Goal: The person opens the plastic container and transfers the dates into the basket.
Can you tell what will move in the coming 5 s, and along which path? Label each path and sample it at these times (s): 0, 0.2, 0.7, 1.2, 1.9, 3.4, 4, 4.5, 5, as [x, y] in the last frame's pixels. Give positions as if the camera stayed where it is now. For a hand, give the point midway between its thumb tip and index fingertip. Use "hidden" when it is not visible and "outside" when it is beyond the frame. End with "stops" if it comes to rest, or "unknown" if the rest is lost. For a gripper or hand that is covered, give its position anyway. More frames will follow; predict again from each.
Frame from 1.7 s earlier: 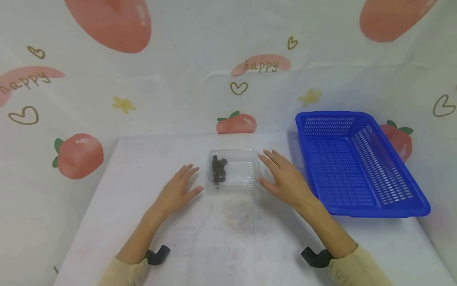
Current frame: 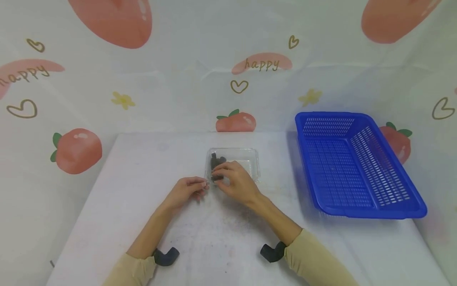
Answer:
right hand: [212, 180] [210, 182] [207, 183] [204, 184] [206, 180] [209, 147] [238, 129] [258, 124] [259, 134]

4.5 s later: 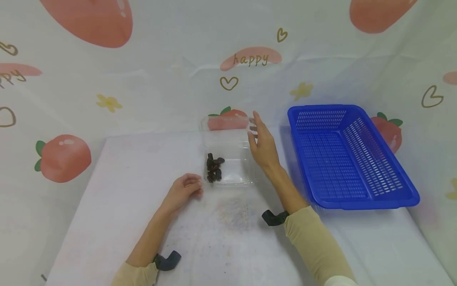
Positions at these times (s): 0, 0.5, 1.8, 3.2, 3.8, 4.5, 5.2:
left hand: [199, 182] [201, 179] [206, 174] stops
right hand: [250, 121] [251, 131] [253, 142] [229, 157] [225, 163] [220, 167] [218, 165]

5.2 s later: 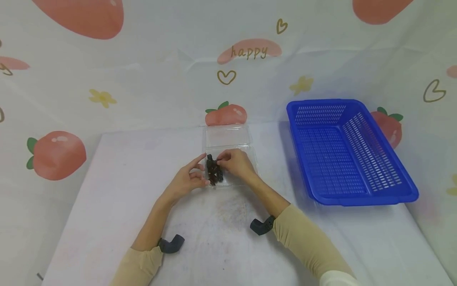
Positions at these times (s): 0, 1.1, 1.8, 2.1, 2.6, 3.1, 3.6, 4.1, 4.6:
small dark date: [218, 163] [226, 148] [256, 125] [271, 114] [295, 104] [305, 110] [305, 120] [304, 128] [302, 133]
right hand: [215, 162] [226, 149] [256, 124] [271, 113] [297, 104] [306, 110] [306, 120] [306, 127] [303, 131]

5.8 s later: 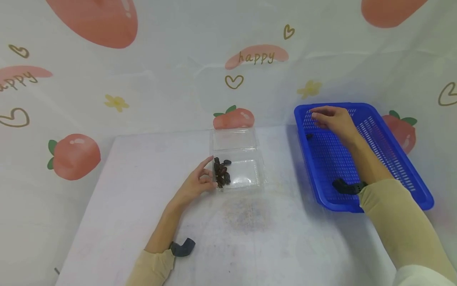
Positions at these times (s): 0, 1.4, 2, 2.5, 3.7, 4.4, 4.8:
right hand: [314, 112] [268, 133] [247, 155] [236, 164] [226, 178] [226, 182] [223, 173]

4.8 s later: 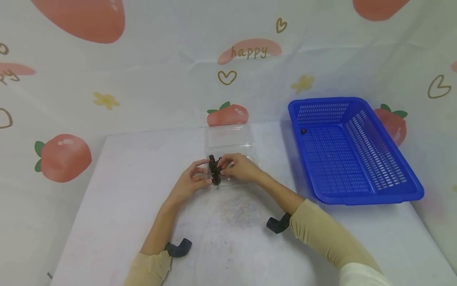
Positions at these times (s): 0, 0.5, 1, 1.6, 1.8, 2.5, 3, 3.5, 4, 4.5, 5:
long dark date: [223, 171] [224, 162] [236, 149] [260, 132] [267, 129] [294, 114] [304, 114] [315, 118] [317, 124] [314, 129] [314, 130]
right hand: [218, 171] [220, 160] [233, 150] [260, 134] [268, 129] [296, 113] [308, 113] [317, 118] [320, 123] [319, 127] [320, 127]

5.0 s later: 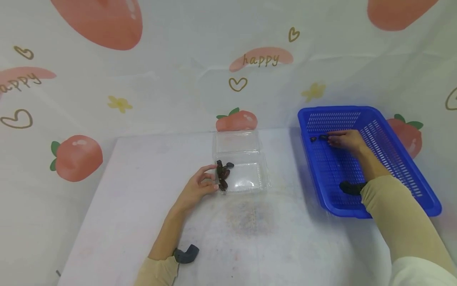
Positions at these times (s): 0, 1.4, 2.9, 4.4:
right hand: [330, 135] [312, 118] [256, 150] [231, 163]

